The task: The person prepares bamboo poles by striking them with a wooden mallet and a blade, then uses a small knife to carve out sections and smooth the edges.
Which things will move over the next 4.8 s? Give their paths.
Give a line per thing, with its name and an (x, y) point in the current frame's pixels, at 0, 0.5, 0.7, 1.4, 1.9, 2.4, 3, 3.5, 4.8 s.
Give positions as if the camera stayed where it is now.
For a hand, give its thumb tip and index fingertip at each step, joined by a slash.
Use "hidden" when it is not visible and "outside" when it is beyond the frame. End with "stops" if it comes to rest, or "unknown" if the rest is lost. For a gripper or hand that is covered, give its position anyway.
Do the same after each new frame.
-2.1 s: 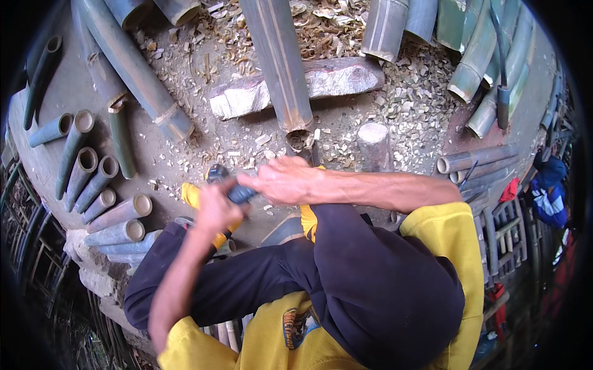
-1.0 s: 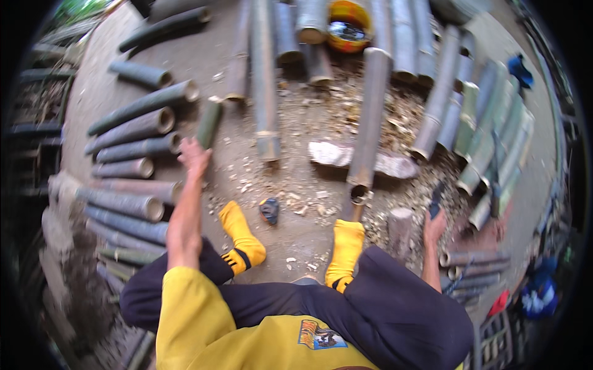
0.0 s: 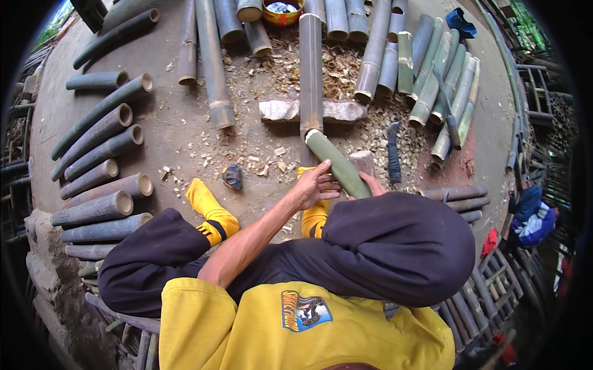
knife with black wrapped handle: (393, 154) (393, 154) (394, 148) (396, 135) (392, 163) (394, 167) (391, 168) (391, 162) hidden
short green bamboo tube: (339, 166) (323, 142) (317, 136) (326, 130) (341, 109) (334, 127) (299, 58) (320, 108) (319, 132)
left hand: (330, 160)/(336, 170) (338, 154)/(326, 129) (338, 150)/(324, 125) (336, 159)/(321, 116) (343, 162)/(336, 136) (351, 160)/(338, 135) (320, 65)/(302, 38) (335, 127)/(327, 102) (354, 144)/(342, 121)
right hand: (352, 200)/(362, 172) (320, 146)/(334, 133) (310, 141)/(328, 126) (391, 132)/(397, 123) (388, 178)/(397, 173) (384, 176)/(397, 175) (381, 179)/(394, 179) (388, 172)/(401, 166) (320, 112)/(313, 104)

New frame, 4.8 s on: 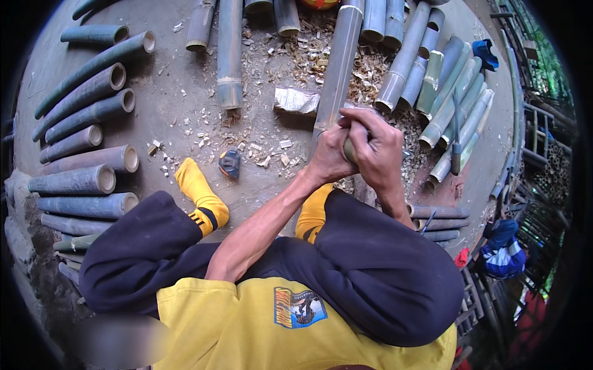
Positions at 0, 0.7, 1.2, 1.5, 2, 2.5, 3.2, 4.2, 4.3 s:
knife with black wrapped handle: hidden (398, 177) (398, 177) (398, 177) (398, 177) (398, 177) hidden (343, 169) (344, 168)
short green bamboo tube: (350, 146) (353, 139) (360, 133) (346, 144) (334, 131) (322, 149) (333, 128) (179, 127) (179, 127)
wooden log mallet: hidden (368, 174) (444, 202) (399, 170) (388, 175) (357, 193) stops
left hand: (372, 157)/(365, 130) (357, 168)/(370, 124) (371, 153)/(375, 120) (373, 151)/(373, 124) (350, 151)/(344, 120) (345, 153)/(341, 135) (344, 150)/(338, 124) (342, 155)/(349, 163) (339, 153)/(347, 160)
right hand: (353, 122)/(346, 110) (371, 172)/(385, 162) (436, 197)/(468, 161) (390, 200)/(428, 152) (358, 202)/(384, 180) (347, 140)/(341, 133) (410, 144)/(410, 128) (359, 180)/(344, 156) (359, 177)/(343, 154)

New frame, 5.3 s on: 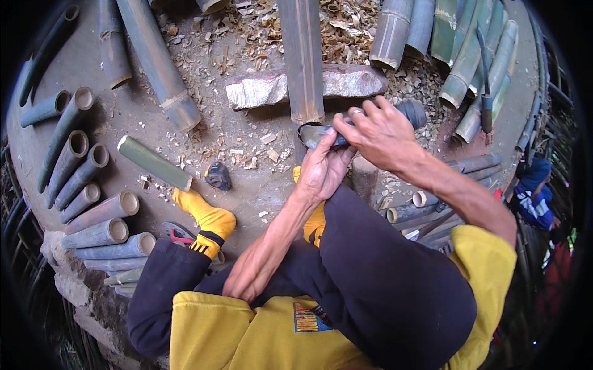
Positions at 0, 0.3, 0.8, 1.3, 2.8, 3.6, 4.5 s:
knife with black wrapped handle: (357, 129) (341, 105) (371, 141) (291, 178) (267, 168) (413, 151) (407, 168)
short green bamboo tube: (155, 164) (155, 164) (155, 164) (155, 164) (155, 164) (180, 155) (354, 155)
left hand: (330, 128)/(344, 121) (324, 128)/(337, 128) (350, 187)/(334, 146) (267, 207)/(260, 189) (296, 186)/(276, 165) (194, 150)/(189, 141) (383, 168)/(361, 136)
right hand: (356, 132)/(345, 116) (347, 116)/(348, 111) (347, 148)/(340, 138) (282, 188)/(268, 182) (297, 198)/(299, 166) (374, 146)/(387, 131) (316, 140)/(333, 115)

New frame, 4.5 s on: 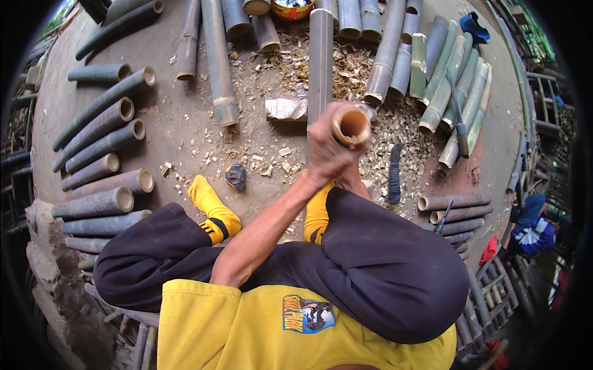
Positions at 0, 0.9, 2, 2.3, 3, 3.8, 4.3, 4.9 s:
short green bamboo tube: (345, 132) (309, 151) (353, 147) (342, 147) (332, 138) (331, 144) (177, 127) (144, 130)
wooden log mallet: hidden hidden (446, 157) (407, 180) (383, 185) (358, 191) stops
long gray-green bamboo pole: (216, 51) (216, 51) (216, 51) (216, 51) (216, 51) (216, 51) (216, 51) (201, 55)
left hand: (365, 137)/(348, 111) (367, 155)/(354, 129) (388, 152)/(386, 132) (369, 152)/(365, 128) (341, 149)/(333, 131) (348, 156)/(338, 134) (203, 119)/(181, 107) (218, 99)/(221, 101)
right hand: (318, 152)/(332, 133) (370, 114)/(373, 96) (422, 196)/(435, 176) (389, 200)/(402, 186) (335, 120)/(331, 134) (345, 123)/(342, 136) (351, 125)/(352, 117) (379, 198)/(381, 189)

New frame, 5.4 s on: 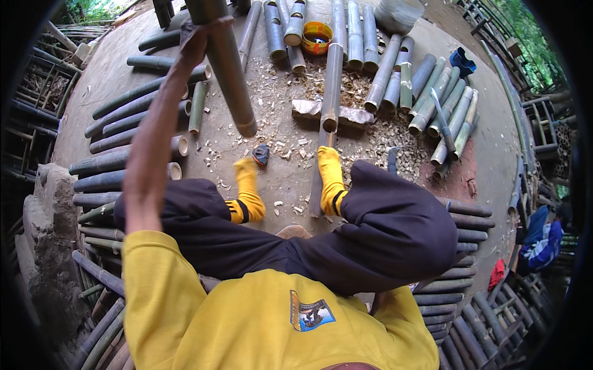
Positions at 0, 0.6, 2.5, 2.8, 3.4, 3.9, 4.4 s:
gray bamboo pole with carved notch: (330, 113) (330, 113) (302, 152) (310, 144) (302, 145) (290, 150) (308, 133)
long gray-green bamboo pole: (219, 42) (186, 55) (292, 124) (285, 134) (272, 136) (270, 140) (300, 113)
left hand: (224, 28)/(216, 19) (219, 106)/(210, 93) (277, 158)/(267, 137) (295, 141)/(283, 119) (244, 205)/(214, 199) (243, 204)/(224, 203) (273, 179)/(253, 140)
right hand: (395, 194)/(396, 188) (365, 152)/(370, 144) (272, 165)/(288, 164) (287, 153)/(293, 152) (296, 149)/(310, 151) (299, 157)/(268, 135) (280, 155)/(267, 139)

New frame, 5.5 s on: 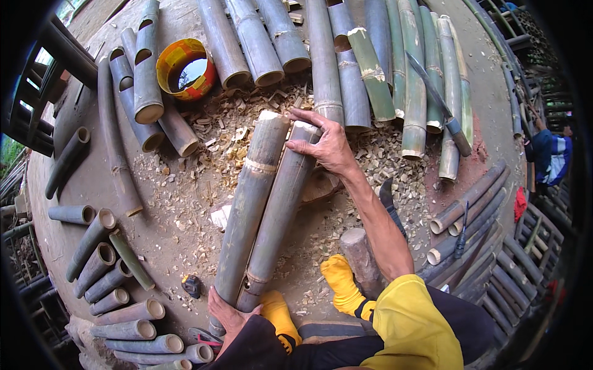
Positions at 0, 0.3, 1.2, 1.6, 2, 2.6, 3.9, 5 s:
knife with black wrapped handle: (390, 205) (390, 205) (308, 263) (268, 288) (265, 288) (267, 283) (401, 199) (389, 245)
gray bamboo pole with carved notch: (271, 236) (268, 241) (254, 276) (254, 276) (254, 276) (254, 276) (259, 262) (114, 270)
long gray-green bamboo pole: (243, 222) (239, 226) (236, 248) stops
left hand: (257, 308)/(210, 288) (255, 303)/(209, 285) (264, 290)/(213, 274) (271, 292)/(219, 275) unknown
right hand: (288, 148)/(294, 112) (313, 134)/(323, 108) (318, 261)/(310, 249) (283, 286)/(266, 276) (284, 288)/(268, 277) (292, 278)/(272, 261) (393, 198)/(409, 184) (282, 267)/(283, 250)

